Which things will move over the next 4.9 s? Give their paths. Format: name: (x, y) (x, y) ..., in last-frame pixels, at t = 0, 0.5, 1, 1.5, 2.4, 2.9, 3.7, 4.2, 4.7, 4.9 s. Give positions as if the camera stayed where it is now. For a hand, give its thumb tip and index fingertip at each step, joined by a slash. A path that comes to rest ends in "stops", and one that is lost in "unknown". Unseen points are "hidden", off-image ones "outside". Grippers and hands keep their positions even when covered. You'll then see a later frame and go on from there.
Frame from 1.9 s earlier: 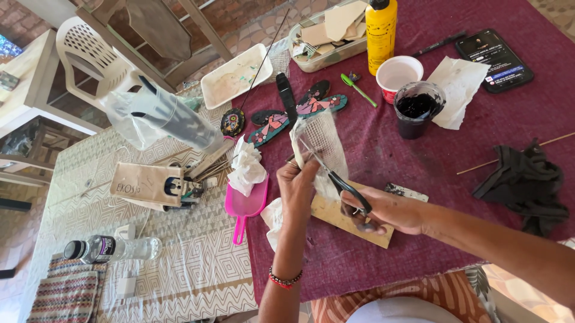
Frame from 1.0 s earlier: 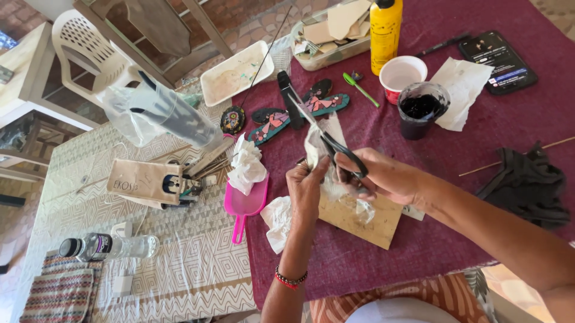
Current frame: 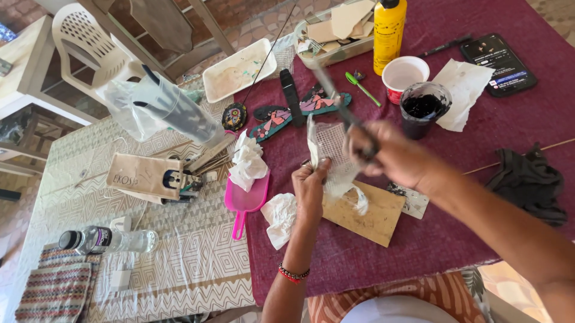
black-handled scissors: (344, 111) (378, 104) (400, 71) (420, 68) (481, 16) (457, 24) (416, 38) (361, 77) (382, 66) (357, 86)
white mesh sheet with clear film: (333, 153) (321, 143) (334, 130) (344, 120) (372, 63) (367, 78) (357, 107) (329, 140) (316, 159) (319, 163)
strip of tape and plastic film: (314, 153) (288, 158) (307, 163) (306, 163) (300, 179) (279, 186) (301, 160) (318, 170) stops
left hand: (326, 162)/(324, 173) (307, 149)/(307, 144) (292, 151)/(294, 147) (277, 155)/(279, 154) (269, 195)/(267, 185) (236, 201)/(240, 197) (280, 149)/(257, 139) (305, 153)/(297, 118) (313, 153)/(306, 144) (314, 149)/(309, 144)
right hand: (349, 136)/(359, 156) (345, 129)/(357, 116) (344, 116)/(370, 86) (359, 110)/(387, 84) (407, 45)/(434, 30) unknown

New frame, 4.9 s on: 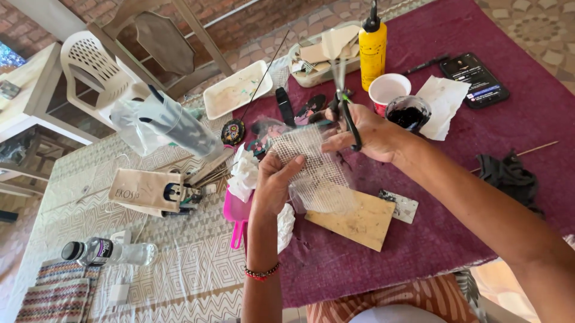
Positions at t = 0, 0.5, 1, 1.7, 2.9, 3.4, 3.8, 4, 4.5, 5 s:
black-handled scissors: (342, 97) (350, 94) (366, 189) (322, 213) (315, 202) stops
white mesh sheet with clear film: (312, 168) (313, 168) (270, 145) (266, 114) (272, 148) (273, 157) (273, 160) (273, 161) (279, 169) (280, 173)
left hand: (307, 155)/(303, 151) (317, 181)/(308, 167) (276, 141)/(260, 128) (265, 155)/(256, 103) (272, 170)/(257, 124) (272, 181)/(258, 136) (274, 186)/(258, 143) (273, 188)/(258, 144) (279, 193)/(265, 151) (281, 196)/(269, 156)
right hand: (313, 147)/(324, 119) (323, 137)/(339, 110) (352, 210)/(362, 220) (346, 250)/(311, 239) (312, 233)/(317, 234) (315, 236)/(309, 233) (310, 237)/(315, 237) (311, 239)/(313, 238) (316, 237)/(318, 238) (317, 236)/(316, 237)

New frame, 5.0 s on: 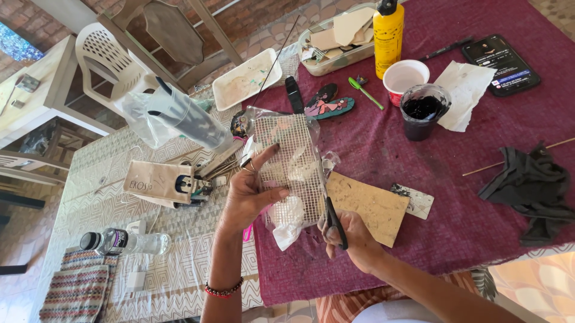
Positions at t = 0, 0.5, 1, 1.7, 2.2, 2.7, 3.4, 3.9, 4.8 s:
black-handled scissors: (327, 198) (330, 196) (333, 195) (343, 195) (379, 186) (354, 170) (300, 191) (304, 190) (322, 169)
white mesh sheet with clear film: (287, 168) (291, 173) (293, 174) (287, 172) (274, 176) (243, 167) (236, 188) (233, 187) (238, 192)
left hand: (288, 191)/(276, 150) (291, 197)/(280, 157) (292, 197)/(280, 156) (286, 196)/(283, 154) (261, 203)/(269, 160) (251, 195)/(236, 146) (238, 210)/(218, 176) (235, 207)/(215, 174) (241, 209)/(221, 176)
right hand: (325, 232)/(324, 233) (326, 230)/(329, 229) (329, 227)/(335, 233) (341, 227)/(351, 232) (371, 211)/(388, 219) (355, 182)/(367, 199) (331, 178)/(300, 219) (315, 212)/(338, 202) (350, 183)/(345, 149)

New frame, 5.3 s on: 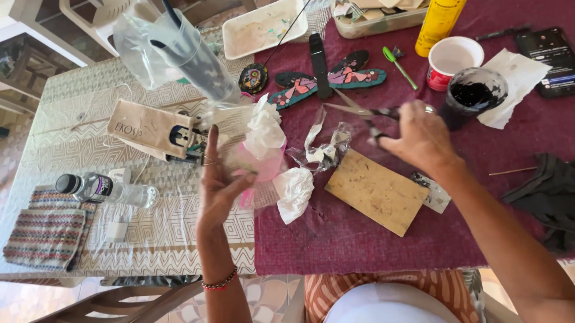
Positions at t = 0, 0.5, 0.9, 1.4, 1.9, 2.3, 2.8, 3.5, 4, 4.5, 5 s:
black-handled scissors: (368, 115) (393, 136) stops
white mesh sheet with clear film: (249, 157) (301, 152) (341, 153) (377, 192) (380, 192) (382, 199) (329, 124) (260, 23) (264, 30) (259, 35) (259, 35)
rectangular wooden board: (377, 192) (377, 192) (377, 192) (377, 192) (380, 192) (382, 199) (328, 125) (261, 27) (265, 33) (261, 37) (261, 37)
left hand: (255, 177)/(207, 127) (290, 186)/(275, 122) (309, 174)/(313, 157) (329, 194)/(314, 177) (360, 197)/(332, 178) (352, 202)/(333, 187) (286, 135)/(284, 124) (245, 41)/(240, 48) (243, 39)/(237, 44) (324, 119)/(318, 87) (317, 159)/(316, 144)
right hand: (380, 148)/(401, 122) (369, 132)/(370, 111) (353, 137)/(359, 123) (410, 198)/(427, 196) (397, 206)/(440, 193) (409, 230)/(446, 205) (413, 210)/(451, 188) (369, 198)/(374, 189) (373, 202)/(375, 199) (440, 167)/(450, 172) (435, 211)/(455, 183)

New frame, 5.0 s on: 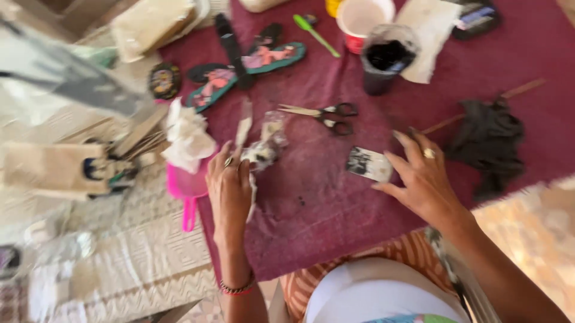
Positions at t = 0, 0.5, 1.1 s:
paint-stained plastic card: (370, 164) (379, 177) (279, 133)
crumpled white tissue: (251, 193) (238, 195) (195, 192)
left hand: (243, 163)/(238, 146) (252, 209)/(223, 197) (186, 207)/(192, 208)
right hand: (376, 183)/(388, 150) (387, 196)/(397, 164) (280, 148)/(293, 124)

